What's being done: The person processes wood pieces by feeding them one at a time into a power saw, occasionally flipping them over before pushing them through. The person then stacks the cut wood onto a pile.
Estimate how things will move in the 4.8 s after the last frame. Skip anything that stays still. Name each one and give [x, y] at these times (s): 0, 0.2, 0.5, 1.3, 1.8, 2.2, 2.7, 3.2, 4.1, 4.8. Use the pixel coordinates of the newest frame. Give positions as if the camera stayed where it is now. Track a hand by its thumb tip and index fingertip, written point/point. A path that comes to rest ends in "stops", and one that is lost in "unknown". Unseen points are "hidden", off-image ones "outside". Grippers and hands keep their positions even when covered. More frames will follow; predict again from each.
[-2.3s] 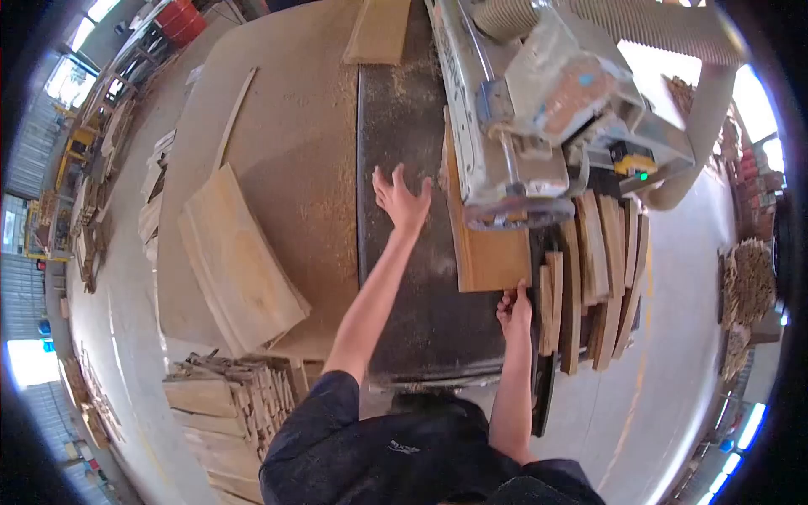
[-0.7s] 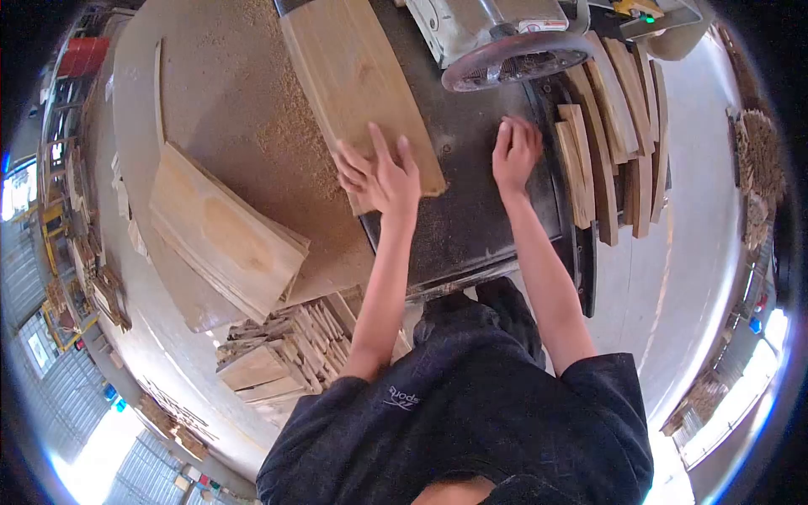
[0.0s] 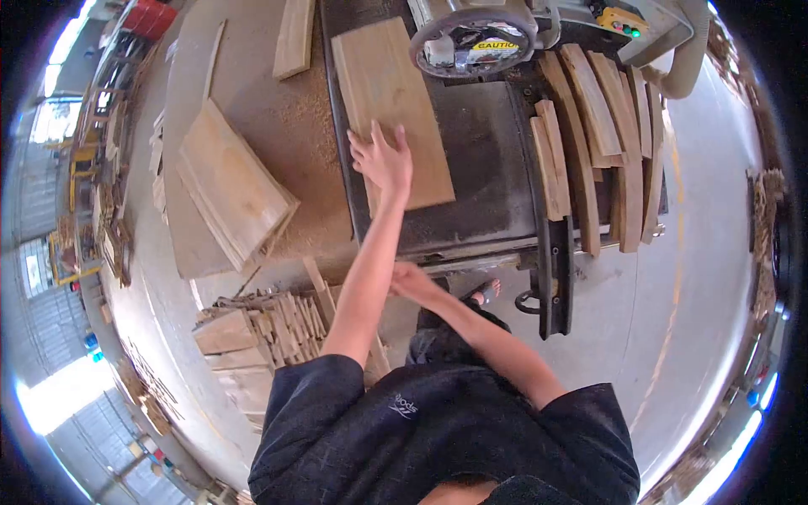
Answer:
wide light wooden plank: [393, 116] [444, 197] [505, 229] [483, 134] [452, 101] [445, 89] [400, 50] hidden hidden hidden
narrow wooden plank: [295, 35] [295, 35] [295, 35] [295, 35] [295, 35] [288, 29] [297, 146] [416, 233] [502, 142] [489, 104]
left hand: [401, 129]/[371, 123] [453, 211]/[420, 201] [507, 241]/[478, 227] [489, 124]/[458, 113] [378, 89]/[361, 84] [312, 68]/[286, 62] [292, 204]/[338, 187] [434, 266]/[410, 247] [497, 148]/[489, 122] [352, 13]/[323, 4]
right hand: [378, 281]/[371, 278] [479, 281]/[463, 291] [516, 296]/[495, 307] [512, 196]/[508, 208] [518, 141]/[506, 162] [506, 107]/[494, 129] [447, 159]/[439, 171] [460, 304]/[467, 298] [523, 212]/[516, 232] [516, 126]/[507, 147]

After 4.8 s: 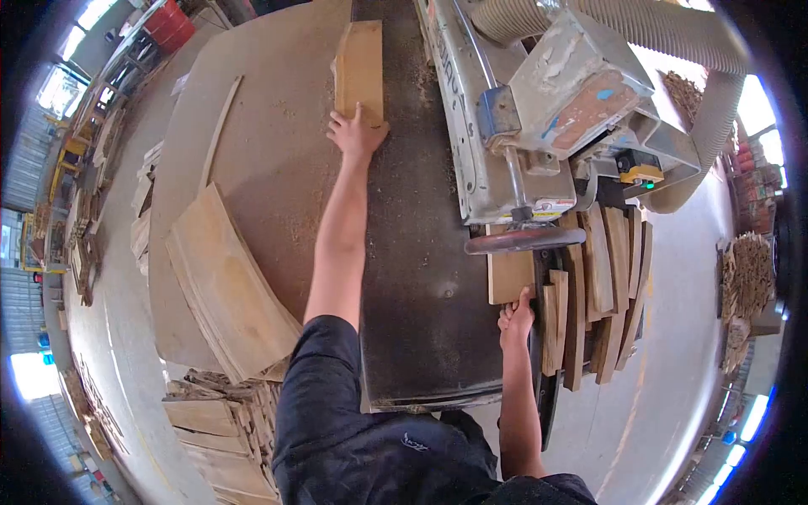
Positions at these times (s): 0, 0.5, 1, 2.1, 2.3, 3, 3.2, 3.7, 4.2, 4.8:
narrow wooden plank: [510, 268] [510, 247] hidden hidden hidden hidden hidden hidden hidden hidden
wooden plank with a bulging edge: [360, 73] [386, 219] [448, 447] [531, 369] [529, 354] [519, 349] stops
left hand: [387, 126]/[357, 104] [412, 288]/[379, 258] [451, 467]/[432, 428] [523, 356]/[507, 333] [520, 346]/[504, 324] stops
right hand: [529, 287]/[518, 308] [512, 275]/[500, 290] [468, 422]/[458, 401] [513, 418]/[514, 406] [508, 397]/[517, 384] stops

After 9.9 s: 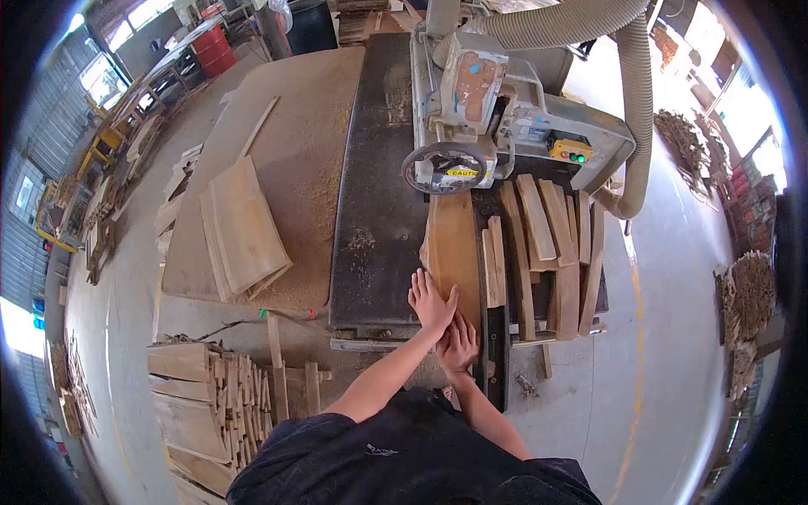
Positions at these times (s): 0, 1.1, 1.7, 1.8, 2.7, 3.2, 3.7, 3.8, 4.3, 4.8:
wooden plank with a bulging edge: [452, 258] [451, 259] [450, 259] [450, 259] [451, 257] [453, 267] [454, 267] [454, 267] [451, 254] [452, 229]
right hand: [447, 328]/[454, 315] [448, 329]/[453, 316] [444, 330]/[452, 317] [443, 331]/[452, 317] [446, 330]/[454, 319] [472, 341]/[457, 355] [467, 344]/[449, 358] [468, 344]/[450, 357] [465, 320]/[454, 334] [466, 257]/[457, 270]

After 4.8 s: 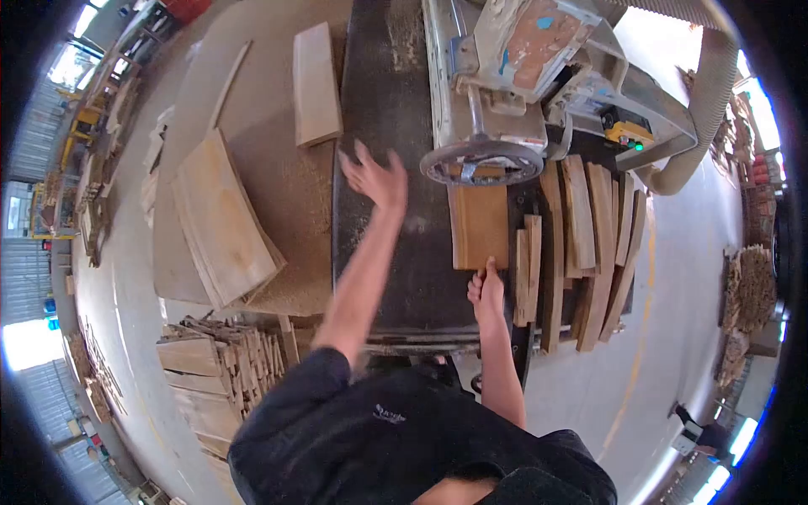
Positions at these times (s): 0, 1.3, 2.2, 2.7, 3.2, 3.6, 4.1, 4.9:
pale wooden plank: [316, 86] [400, 294] [486, 252] [481, 229] [474, 200] [472, 184] hidden hidden
broad wooden slab: [229, 217] [229, 217] [229, 217] [229, 217] [229, 217] [229, 219] [236, 222] [283, 251]
left hand: [392, 154]/[355, 142] [413, 351]/[394, 328] [488, 277]/[480, 252] [481, 231]/[470, 205] [318, 234]/[303, 222] [225, 257]/[211, 259] [250, 278]/[244, 290] [275, 322]/[294, 324]
right hand: [494, 258]/[483, 274] [415, 377]/[418, 362] [487, 314]/[473, 331] [497, 273]/[486, 293] [496, 220]/[485, 236] [478, 212]/[475, 223] [467, 274]/[461, 279] [392, 294]/[388, 293]

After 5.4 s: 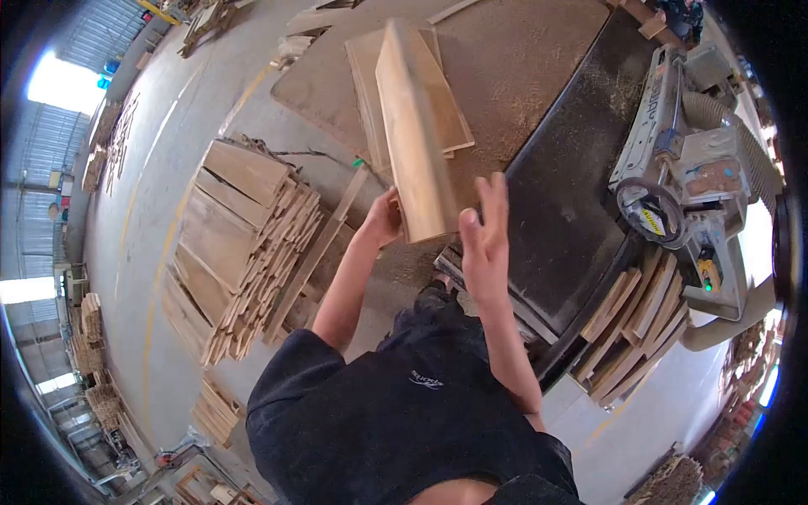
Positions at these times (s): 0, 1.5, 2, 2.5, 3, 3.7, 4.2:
broad wooden slab: [414, 133] [538, 304] [545, 311] [582, 292] [610, 238] [601, 192] [625, 158]
narrow curved wood piece: hidden [559, 76] [559, 76] [559, 76] [559, 76] [549, 74] [528, 191]
left hand: [390, 187]/[415, 195] [531, 261]/[498, 258] [552, 363]/[559, 324] [548, 302]/[548, 275] [591, 243]/[589, 223] [533, 99]/[528, 98] [504, 245]/[512, 239]
right hand: [470, 212]/[496, 180] [502, 362]/[499, 355] [506, 366]/[500, 358] [537, 355]/[533, 350] [579, 296]/[566, 303] [615, 251]/[602, 255] [530, 257]/[515, 260]

